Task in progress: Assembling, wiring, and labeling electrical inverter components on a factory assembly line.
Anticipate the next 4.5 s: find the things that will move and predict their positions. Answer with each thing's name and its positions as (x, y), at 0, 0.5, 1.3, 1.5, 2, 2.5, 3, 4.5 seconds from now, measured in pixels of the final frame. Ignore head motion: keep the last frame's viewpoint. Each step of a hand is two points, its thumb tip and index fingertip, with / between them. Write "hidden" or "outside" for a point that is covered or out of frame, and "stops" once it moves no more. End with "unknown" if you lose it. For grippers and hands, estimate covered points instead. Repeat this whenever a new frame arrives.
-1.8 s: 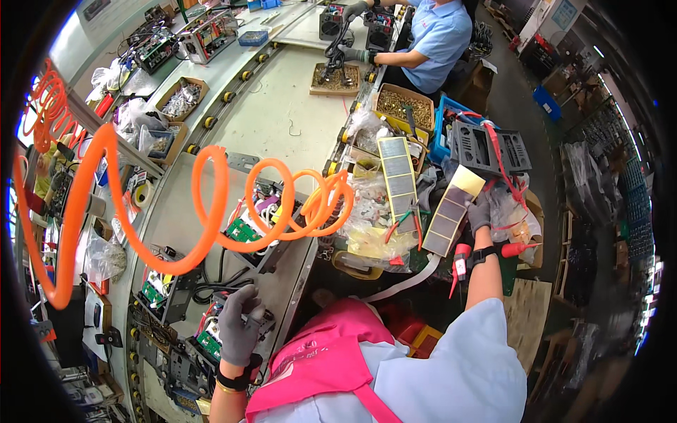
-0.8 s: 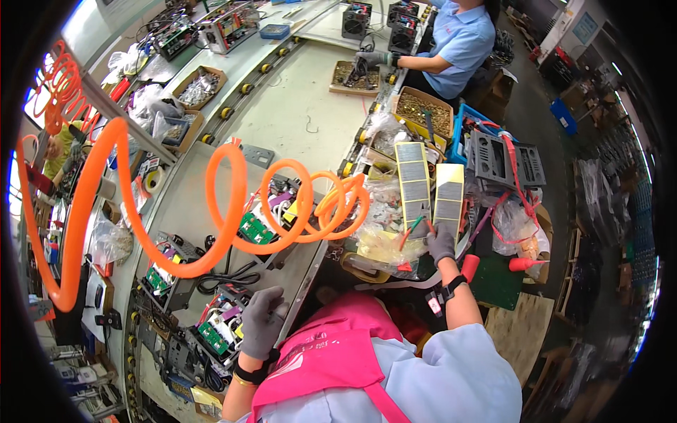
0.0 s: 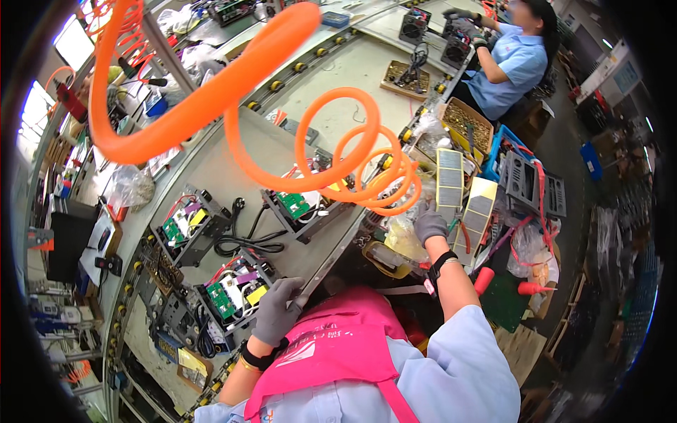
small white plastic pieces: hidden hidden (384, 253) hidden hidden hidden (220, 325) (226, 321)
left hand: (303, 297)/(301, 283) (293, 307)/(289, 293) (348, 259)/(362, 268) (340, 265)/(359, 277) (269, 305)/(278, 298) (212, 348)/(207, 341) (220, 323)/(220, 314) (224, 316)/(229, 310)
right hand: (420, 217)/(423, 205) (426, 210)/(430, 197) (392, 262)/(388, 253) (350, 293)/(335, 285) (280, 313)/(267, 290) (250, 325)/(240, 318) (243, 316)/(237, 308) (245, 314)/(238, 309)

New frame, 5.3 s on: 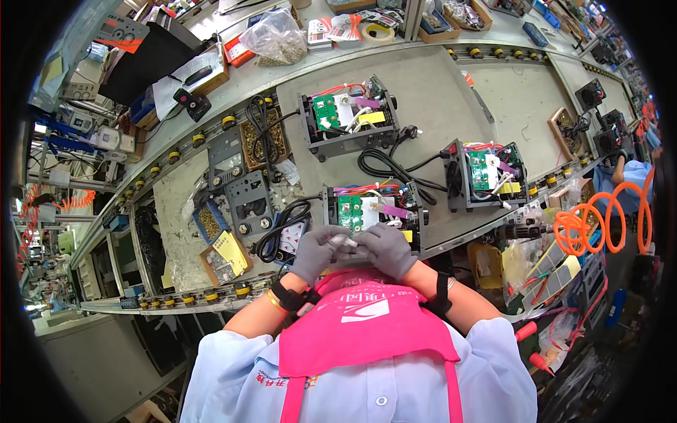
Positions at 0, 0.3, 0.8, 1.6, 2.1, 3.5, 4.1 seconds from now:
small white plastic pieces: (341, 242) (344, 243) (392, 228) (464, 203) (466, 200) stops
left hand: (342, 236)/(348, 231) (346, 240)/(351, 236) (323, 224)/(330, 208) (464, 199)/(465, 193) (465, 197)/(467, 191) (474, 200)/(475, 192) (474, 199)/(477, 194)
right hand: (361, 246)/(358, 238) (359, 245)/(361, 237) (475, 206)/(475, 195) (487, 207)/(486, 195) (475, 201)/(486, 194) (474, 201)/(482, 194) (474, 204)/(480, 194)

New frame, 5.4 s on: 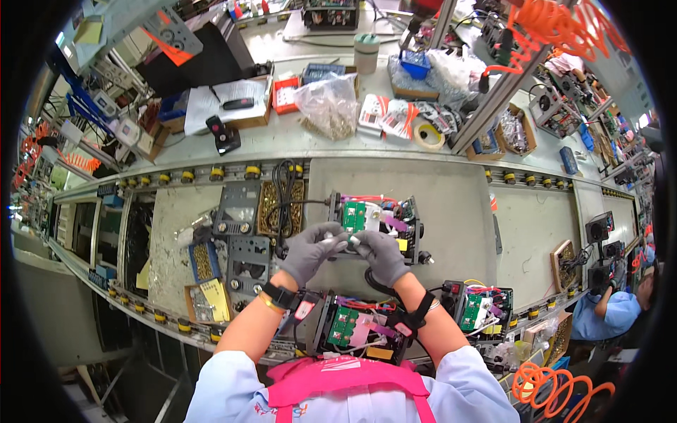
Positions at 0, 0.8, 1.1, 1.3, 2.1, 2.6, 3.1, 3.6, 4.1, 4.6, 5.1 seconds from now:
left hand: (333, 239)/(337, 228) (333, 240)/(339, 231) (339, 248)/(342, 236) (340, 250)/(343, 236) (343, 256)/(348, 244) (342, 256)/(348, 243) (348, 262)/(351, 255) (362, 260)/(366, 256) (368, 257)/(373, 253) (365, 253)/(361, 239) (342, 254)/(346, 250)
right hand: (356, 245)/(358, 239) (354, 247)/(357, 242) (353, 249)/(355, 242) (351, 249)/(354, 243) (352, 259)/(355, 250) (373, 259)/(373, 243) (380, 261)/(382, 255) (384, 263)/(386, 239) (386, 257)/(383, 232) (392, 254)/(384, 230) (411, 302)/(415, 283)

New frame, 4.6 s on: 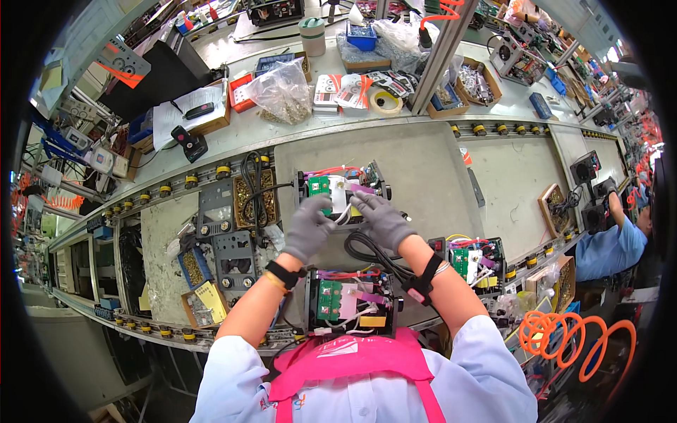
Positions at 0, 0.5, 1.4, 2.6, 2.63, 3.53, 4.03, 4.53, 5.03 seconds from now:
left hand: (337, 224)/(331, 211) (318, 230)/(321, 225) (325, 329)/(328, 323) (356, 330)/(356, 303) (356, 330)/(356, 304) (344, 332)/(353, 322) (346, 330)/(349, 322) (453, 335)/(470, 327) (455, 298)/(466, 284)
right hand: (367, 221)/(354, 199) (392, 265)/(392, 245) (353, 330)/(356, 325) (367, 316)/(362, 299) (366, 316)/(361, 300) (380, 332)/(381, 319) (388, 332)/(388, 320) (470, 305)/(482, 295) (479, 282)/(489, 271)

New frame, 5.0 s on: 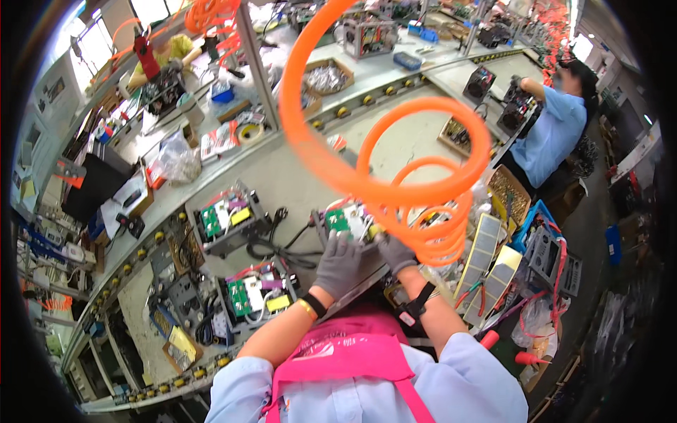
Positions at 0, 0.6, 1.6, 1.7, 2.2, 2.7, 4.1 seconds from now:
left hand: (355, 259)/(358, 241) (348, 263)/(350, 255) (363, 241)/(364, 229) (370, 238)/(370, 230) (369, 236)/(373, 228) (360, 257)/(359, 247) (354, 265)/(363, 256)
right hand: (379, 236)/(379, 220) (385, 238)/(385, 220) (364, 238)/(362, 225) (367, 236)/(365, 228) (368, 240)/(365, 234) (366, 249)/(363, 240) (370, 257)/(368, 248)

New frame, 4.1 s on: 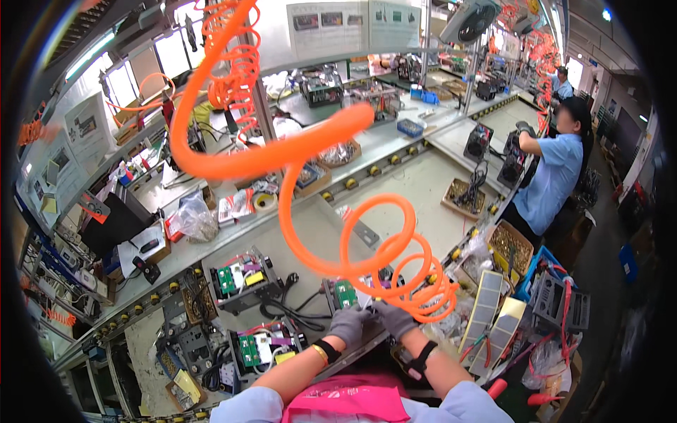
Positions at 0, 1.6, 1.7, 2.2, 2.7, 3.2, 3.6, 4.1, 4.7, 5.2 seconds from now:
open inverter with green circuit board: (268, 350) (268, 350) (268, 350) (268, 350) (280, 351) (293, 344) (318, 350) (321, 352) (321, 345) (343, 364)
open inverter with green circuit board: (242, 280) (242, 280) (242, 280) (242, 280) (242, 280) (226, 270) (236, 271) stops
open inverter with green circuit board: (361, 293) (361, 293) (361, 293) (355, 292) (356, 287) (320, 273) (325, 272) (328, 272) (329, 269) (360, 276)
left hand: (360, 321)/(368, 313) (324, 331)/(320, 312) (315, 333)/(311, 314) (231, 349)/(222, 339) (248, 353)/(238, 344) (263, 354)/(250, 345) (226, 324)/(223, 322) (228, 327)/(226, 324) (156, 289)/(155, 282) (215, 285)/(202, 274)
right hand: (374, 313)/(372, 306) (371, 317)/(372, 309) (372, 317)/(373, 311) (385, 291)/(395, 275) (386, 267)/(393, 255) (346, 253)/(353, 241) (347, 244)/(348, 235) (350, 244)/(353, 237) (346, 238)/(354, 236) (397, 253)/(397, 256)

